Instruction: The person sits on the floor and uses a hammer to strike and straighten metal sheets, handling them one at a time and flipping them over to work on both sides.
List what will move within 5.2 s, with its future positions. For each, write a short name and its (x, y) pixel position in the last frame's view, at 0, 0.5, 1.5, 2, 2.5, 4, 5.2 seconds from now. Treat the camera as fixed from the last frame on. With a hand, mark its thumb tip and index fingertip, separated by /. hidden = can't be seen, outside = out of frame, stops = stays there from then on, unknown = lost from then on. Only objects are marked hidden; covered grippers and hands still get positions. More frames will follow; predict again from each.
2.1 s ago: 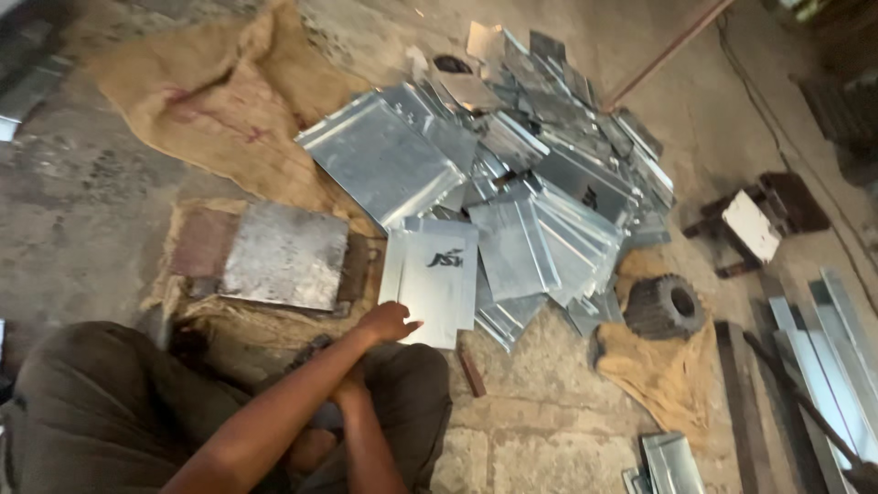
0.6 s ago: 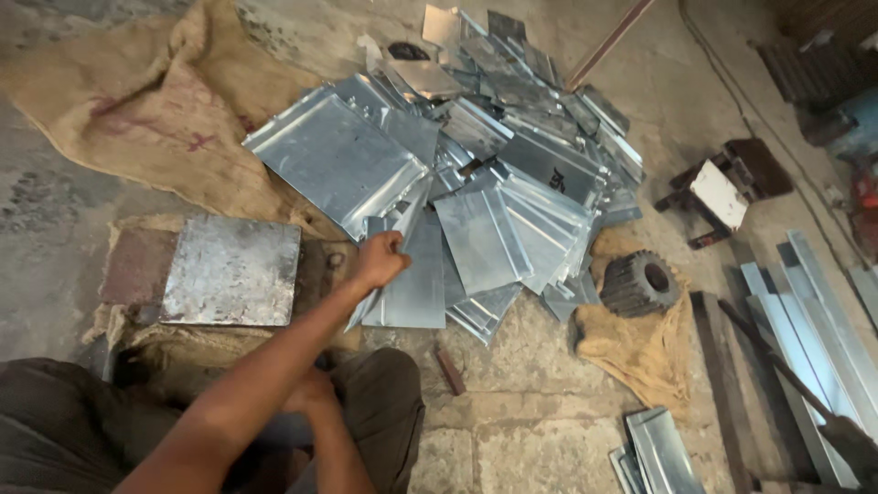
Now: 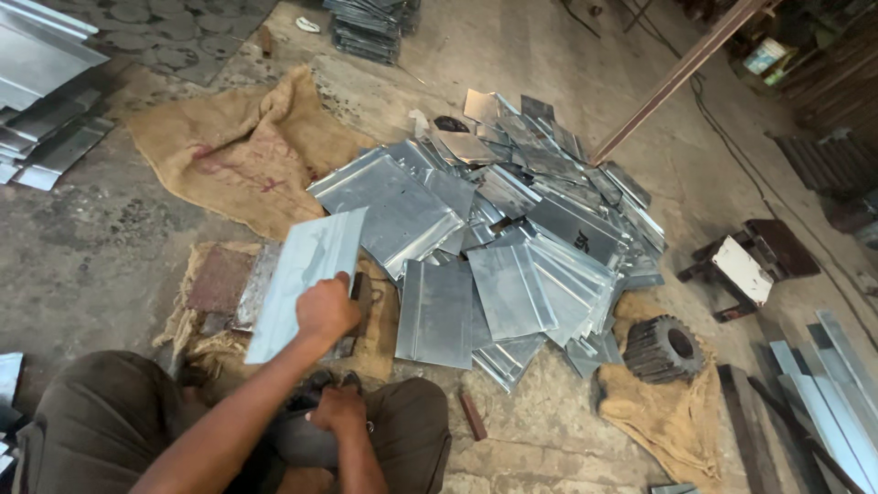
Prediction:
galvanized metal sheet with logo: (307, 281) (280, 297) (275, 346) (261, 353) (262, 353) stops
ball-peen hammer: (324, 387) (339, 387) (399, 329) (514, 363) (447, 318) (344, 323) (445, 289)
left hand: (346, 300)/(340, 289) (321, 306)/(298, 296) (259, 348)/(215, 336) (246, 346)/(204, 348) (245, 347)/(206, 348) (244, 350)/(210, 351) (244, 347)/(207, 342)
right hand: (306, 418)/(329, 398) (335, 399)/(349, 389) (379, 356)/(386, 351) (412, 338)/(422, 317) (414, 353)/(405, 347) (347, 337)/(369, 319) (429, 318)/(448, 296)

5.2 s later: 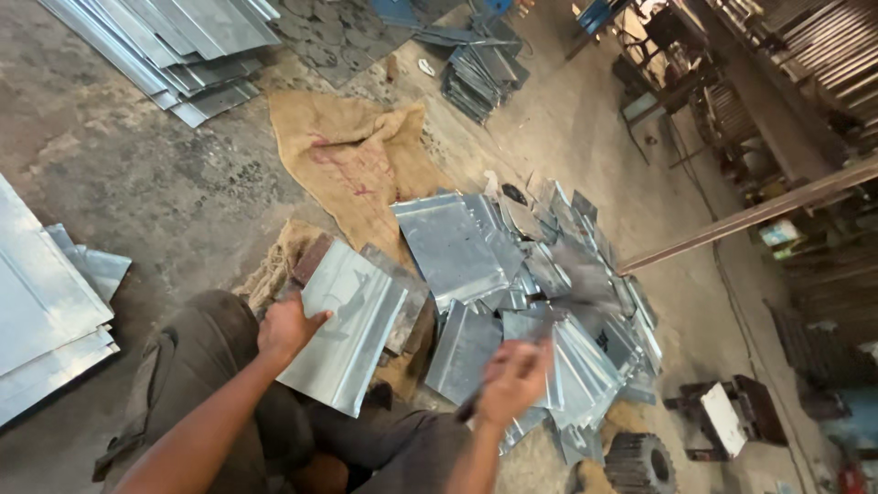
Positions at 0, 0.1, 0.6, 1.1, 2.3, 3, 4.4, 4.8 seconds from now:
galvanized metal sheet with logo: (343, 327) (341, 321) (344, 311) (350, 309) (348, 299) (354, 288) (357, 265) (362, 265)
ball-peen hammer: (543, 329) (641, 342) (412, 329) (704, 437) (410, 340) (500, 347) (596, 349) (408, 338)
left hand: (329, 312)/(296, 295) (329, 311)/(296, 298) (333, 303)/(300, 292) (336, 299)/(302, 292) (335, 293)/(304, 283) (339, 280)/(306, 274) (346, 256)/(316, 228) (350, 255)/(318, 248)
right hand: (525, 348)/(541, 335) (595, 352)/(638, 342) (401, 343)/(411, 344) (639, 395)/(638, 370) (406, 345)/(405, 355) (468, 353)/(466, 345) (551, 365)/(527, 345) (415, 345)/(411, 356)

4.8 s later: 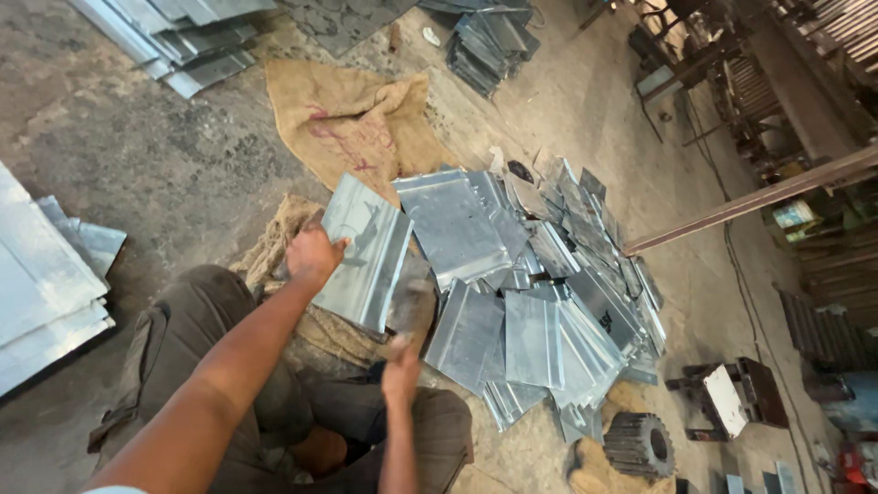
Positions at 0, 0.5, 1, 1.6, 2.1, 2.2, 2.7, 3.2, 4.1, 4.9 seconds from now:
galvanized metal sheet with logo: (361, 252) (357, 255) (358, 248) (356, 239) (354, 236) (353, 235) (348, 232) (346, 239) (340, 229) (348, 239)
ball-peen hammer: (407, 327) (643, 392) (425, 316) (444, 330) (615, 374) (627, 410) (478, 326) (399, 338) (427, 311) (491, 338)
left hand: (349, 242)/(317, 235) (344, 238)/(314, 228) (340, 231)/(310, 231) (339, 227)/(308, 227) (338, 225)/(308, 225) (337, 223)/(307, 223) (332, 226)/(302, 228) (330, 230)/(300, 234) (323, 227)/(293, 232) (328, 233)/(297, 237)
right hand: (414, 334)/(410, 345) (574, 388)/(553, 362) (419, 338)/(413, 352) (420, 346)/(411, 352) (562, 385)/(534, 365) (553, 395)/(533, 373) (466, 354)/(451, 363) (404, 354)/(396, 366) (428, 331)/(408, 337) (480, 356)/(455, 354)

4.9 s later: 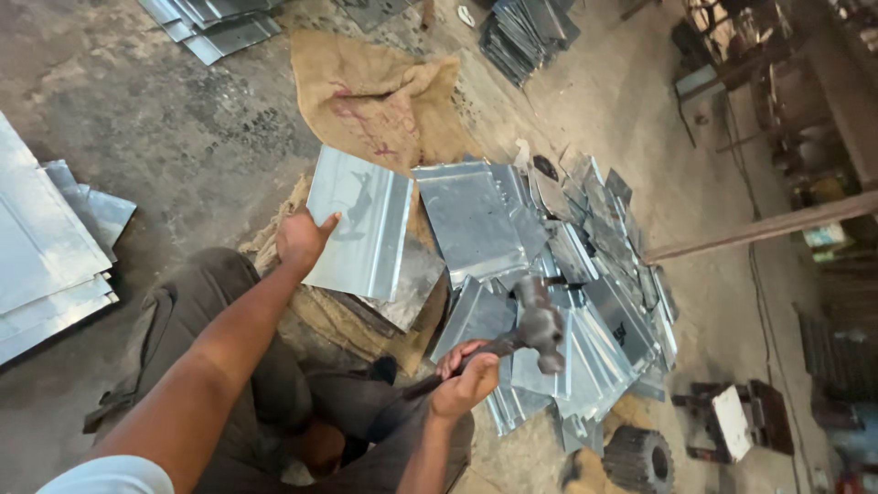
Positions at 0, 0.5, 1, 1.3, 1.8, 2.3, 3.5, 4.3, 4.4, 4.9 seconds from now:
galvanized metal sheet with logo: (358, 224) (355, 227) (353, 236) (352, 243) (358, 260) (354, 256) (347, 269) (348, 280) stops
ball-peen hammer: (505, 343) (470, 325) (409, 328) (464, 334) (466, 328) (450, 327) (469, 332) (547, 379) (558, 388) (444, 322)
left hand: (338, 217)/(306, 220) (341, 225)/(309, 228) (339, 229)/(306, 226) (336, 232)/(301, 233) (344, 249)/(305, 218) (340, 248)/(304, 232) (332, 259)/(296, 252) (332, 269)/(300, 261) (331, 268)/(300, 260) (327, 262)/(294, 244)
right hand: (492, 362)/(465, 357) (466, 344)/(445, 355) (414, 329)/(396, 346) (448, 352)/(429, 351) (461, 354)/(437, 355) (444, 346)/(423, 357) (460, 347)/(438, 355) (525, 396)/(496, 372) (536, 404)/(504, 376) (454, 322)/(437, 330)

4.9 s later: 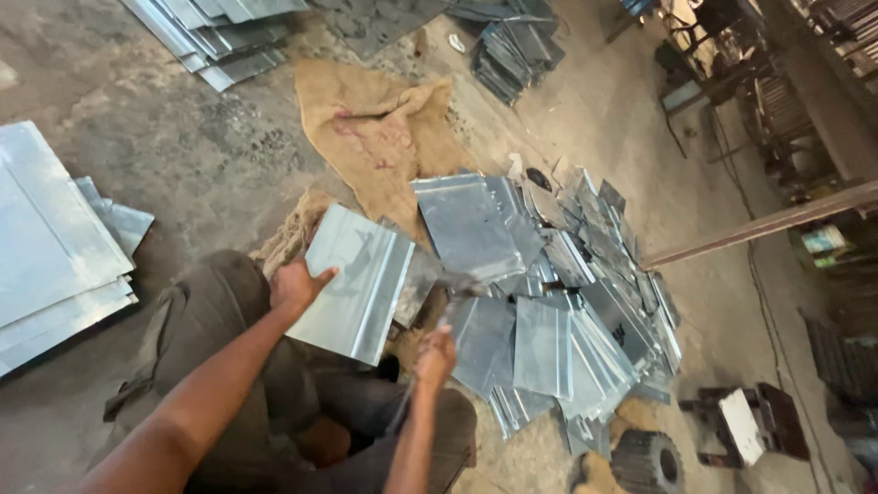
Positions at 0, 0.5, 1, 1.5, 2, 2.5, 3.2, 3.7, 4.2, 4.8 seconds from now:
galvanized metal sheet with logo: (351, 284) (350, 279) (352, 286) (348, 285) (350, 302) (347, 316) (347, 306) (349, 301) (350, 299) (352, 293)
ball-peen hammer: (443, 324) (409, 316) (451, 334) (395, 346) (599, 354) (455, 316) (450, 306) (418, 311) (474, 319) (493, 313)
left hand: (334, 266)/(303, 251) (335, 268)/(304, 261) (337, 273)/(308, 266) (333, 276)/(304, 266) (334, 294)/(300, 291) (331, 293)/(300, 289) (333, 292)/(301, 281) (333, 287)/(300, 284) (334, 284)/(302, 282) (334, 279)/(301, 277)
right hand: (453, 324)/(436, 332) (420, 325)/(408, 339) (436, 344)/(420, 353) (405, 341)/(391, 359) (550, 346)/(532, 339) (453, 304)/(437, 319) (453, 318)/(436, 326) (421, 324)/(413, 337) (453, 326)/(457, 317) (459, 328)/(498, 318)

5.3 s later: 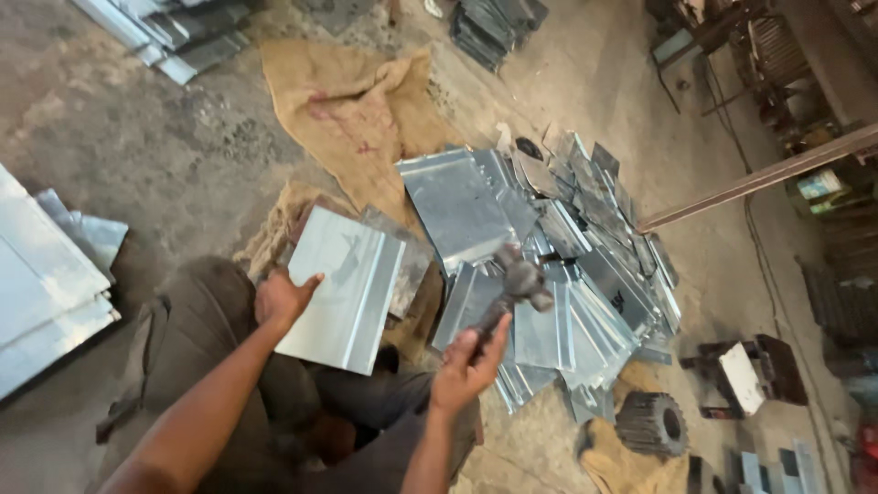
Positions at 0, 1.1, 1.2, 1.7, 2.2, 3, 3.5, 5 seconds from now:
galvanized metal sheet with logo: (342, 290) (341, 278) (343, 283) (336, 325) (335, 319) (338, 322) (341, 314) (339, 308)
ball-peen hammer: (497, 313) (418, 308) (401, 313) (467, 296) (420, 295) (441, 297) (432, 303) (467, 300)
left hand: (322, 276)/(288, 275) (323, 271)/(289, 270) (325, 274)/(292, 271) (318, 313)/(286, 311) (319, 313)/(290, 310) (319, 313)/(292, 309) (323, 300)/(294, 289) (322, 293)/(294, 284)
right hand: (467, 333)/(502, 316) (404, 329)/(423, 308) (397, 331)/(416, 308) (455, 323)/(480, 302) (423, 306)/(438, 287) (435, 317)/(454, 296) (429, 312)/(444, 291) (445, 322)/(472, 303)

